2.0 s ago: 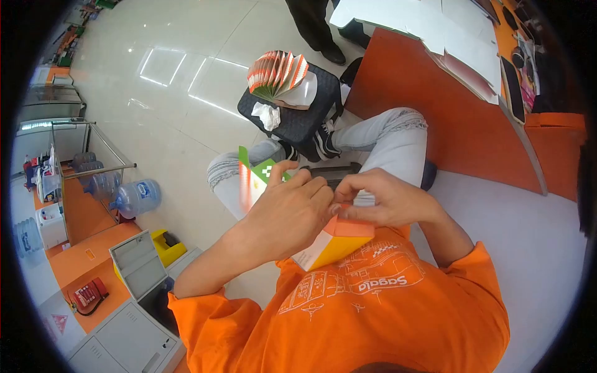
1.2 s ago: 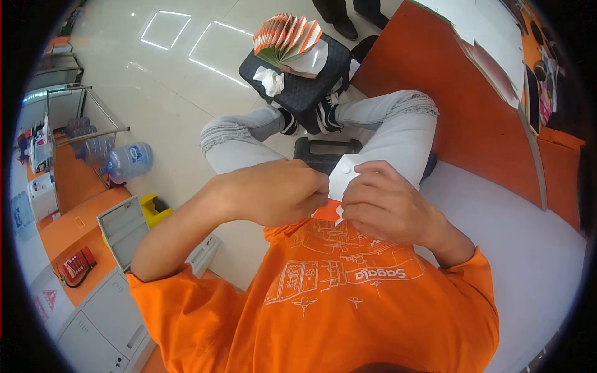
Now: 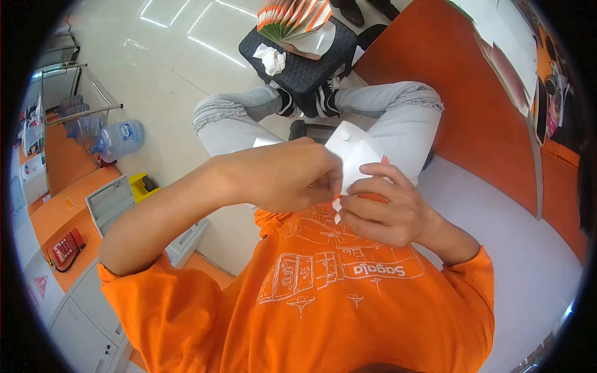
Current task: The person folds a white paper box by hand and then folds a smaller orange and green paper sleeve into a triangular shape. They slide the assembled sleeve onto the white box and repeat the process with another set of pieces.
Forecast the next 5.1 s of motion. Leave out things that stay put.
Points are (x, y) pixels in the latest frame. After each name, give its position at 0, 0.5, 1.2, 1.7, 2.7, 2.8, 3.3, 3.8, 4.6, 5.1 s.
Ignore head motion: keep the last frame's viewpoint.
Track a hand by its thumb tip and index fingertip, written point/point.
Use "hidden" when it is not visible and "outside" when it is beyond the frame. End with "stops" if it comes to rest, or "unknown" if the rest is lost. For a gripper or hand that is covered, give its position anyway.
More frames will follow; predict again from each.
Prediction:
white, orange and green paper box: (345, 168) (284, 139) (283, 123) (289, 123) (364, 134) (374, 167) (378, 142) (380, 149) (309, 81) (323, 128)
left hand: (329, 195)/(327, 192) (319, 176)/(330, 157) (318, 166)/(330, 147) (316, 164)/(324, 145) (294, 167)/(294, 144) (300, 170)/(306, 141) (311, 169)/(312, 129) (316, 153)/(314, 113) (278, 116)/(272, 111) (279, 101)/(278, 88)
right hand: (353, 220)/(354, 216) (336, 203)/(332, 196) (337, 189)/(336, 183) (333, 180)/(335, 174) (322, 185)/(318, 165) (325, 177)/(319, 159) (315, 169)/(310, 149) (327, 149)/(323, 128) (326, 157)/(329, 140) (351, 135)/(345, 124)

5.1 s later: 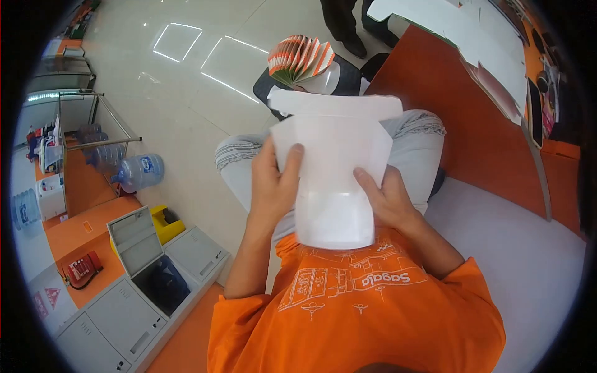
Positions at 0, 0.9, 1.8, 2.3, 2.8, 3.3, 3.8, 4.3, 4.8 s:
white, orange and green paper box: (333, 168) (350, 186) (371, 198) (375, 190) (386, 179) (391, 168) (394, 149) (396, 156) (395, 151)
left hand: (294, 147)/(292, 135) (337, 163)/(340, 151) (358, 165)/(353, 161) (367, 170)/(367, 161) (367, 169)/(367, 159) (368, 162)/(365, 158) (365, 158)/(362, 160) (363, 162)/(363, 159) (358, 159)/(357, 159)
right hand: (357, 171)/(352, 162) (367, 155)/(367, 121) (387, 162)/(381, 146) (379, 168)/(398, 155) (383, 172)/(405, 158) (382, 169)/(410, 156) (379, 167)/(400, 157) (372, 170)/(394, 168) (375, 168)/(390, 162)

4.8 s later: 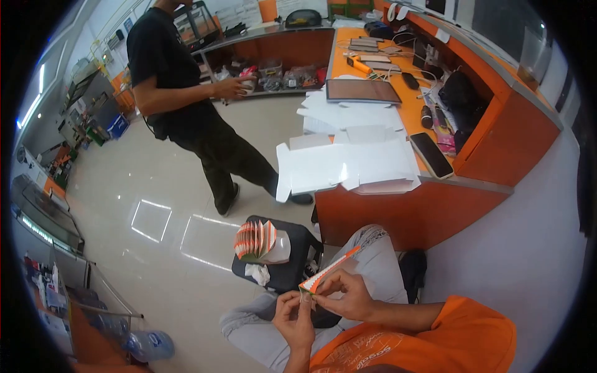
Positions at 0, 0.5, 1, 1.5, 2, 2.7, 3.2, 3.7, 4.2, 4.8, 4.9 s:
white, orange and green paper box: (326, 282) (314, 283) (312, 290) (316, 298) (324, 310) (325, 298) (327, 304) (319, 294) (309, 285) (300, 317) (299, 315)
left hand: (307, 298)/(307, 298) (295, 284)/(293, 278) (296, 282)/(295, 278) (298, 283)/(295, 285) (303, 290)/(298, 293) (301, 294)/(299, 289) (305, 303)/(303, 297) (306, 309)/(298, 303) (297, 294)/(292, 286) (293, 299)/(286, 291) (292, 301)/(283, 292)
right hand: (317, 298)/(325, 290) (308, 282)/(318, 271) (310, 283)/(320, 267) (311, 282)/(318, 265) (313, 287)/(314, 272) (311, 288)/(308, 281) (314, 293)/(305, 290) (309, 298)/(299, 292) (304, 286)/(298, 277) (300, 284)/(298, 281) (297, 287)/(296, 283)

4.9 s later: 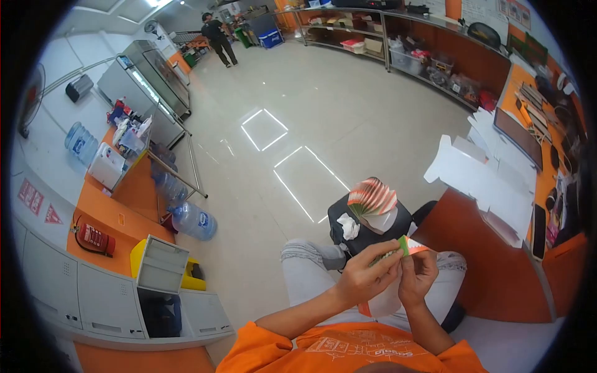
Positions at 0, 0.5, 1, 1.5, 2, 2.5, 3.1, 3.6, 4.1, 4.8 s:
white, orange and green paper box: (390, 280) (378, 277) (378, 276) (377, 283) (360, 263) (379, 246) (367, 241) (368, 265) (368, 280) (364, 282)
left hand: (395, 264)/(401, 251) (372, 243)/(371, 237) (362, 254)/(357, 255) (378, 272)/(380, 274) (383, 270)/(382, 270) (385, 253)/(384, 249) (380, 253)/(380, 250) (384, 261)/(385, 257) (381, 270)/(384, 265) (384, 272)/(385, 266)
right hand: (405, 256)/(406, 252) (380, 278)/(383, 258) (401, 264)/(403, 260) (397, 267)/(399, 266) (394, 266)/(393, 264) (405, 250)/(402, 250) (397, 253)/(395, 253) (390, 257)/(393, 257) (389, 265)/(393, 265) (392, 270)/(391, 266)

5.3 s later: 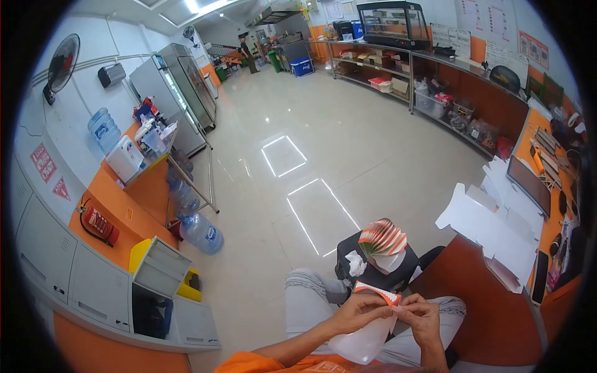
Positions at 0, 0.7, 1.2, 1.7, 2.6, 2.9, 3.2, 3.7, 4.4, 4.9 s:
white, orange and green paper box: (368, 325) (367, 329) (377, 327) (374, 326) (367, 330) (366, 333) (361, 336) (366, 327) (384, 301) (409, 258)
left hand: (387, 314)/(393, 307) (387, 313)/(390, 310) (385, 308)/(391, 309) (385, 306)/(387, 308) (366, 299)/(372, 290) (370, 301)/(373, 292) (374, 298)/(366, 296) (381, 289)/(371, 295) (379, 274)/(369, 285) (375, 236)/(354, 219)
right hand: (396, 313)/(397, 306) (390, 318)/(394, 311) (388, 310)/(400, 304) (380, 315)/(392, 302) (393, 310)/(396, 304) (388, 311)/(391, 312) (386, 309)/(389, 314) (396, 290)/(397, 296) (381, 310)/(406, 280) (399, 276)/(422, 245)

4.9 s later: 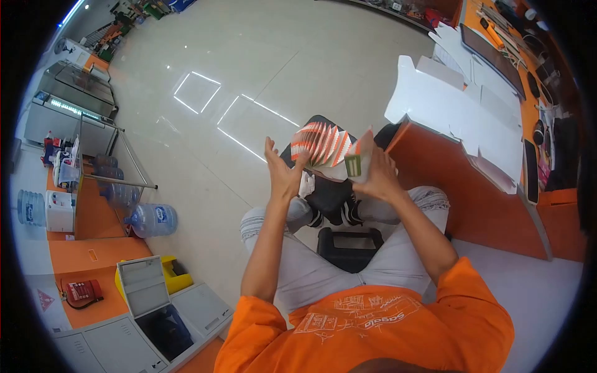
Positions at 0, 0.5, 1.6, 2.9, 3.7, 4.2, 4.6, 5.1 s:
white, orange and green paper box: (360, 160) (325, 144) (339, 163) stops
left hand: (305, 153)/(270, 141) (307, 157)/(293, 136) (331, 156)/(289, 109) (455, 153)/(448, 148) (487, 90)/(495, 80) (463, 60)/(469, 47) (411, 38)/(422, 25) (221, 146)/(230, 139)
right hand: (357, 186)/(372, 141) (319, 173)/(322, 132) (520, 190)/(523, 169) (511, 168)/(507, 169) (509, 170)/(505, 168) (508, 173)/(505, 169) (507, 173)/(505, 168) (515, 179)/(519, 178)

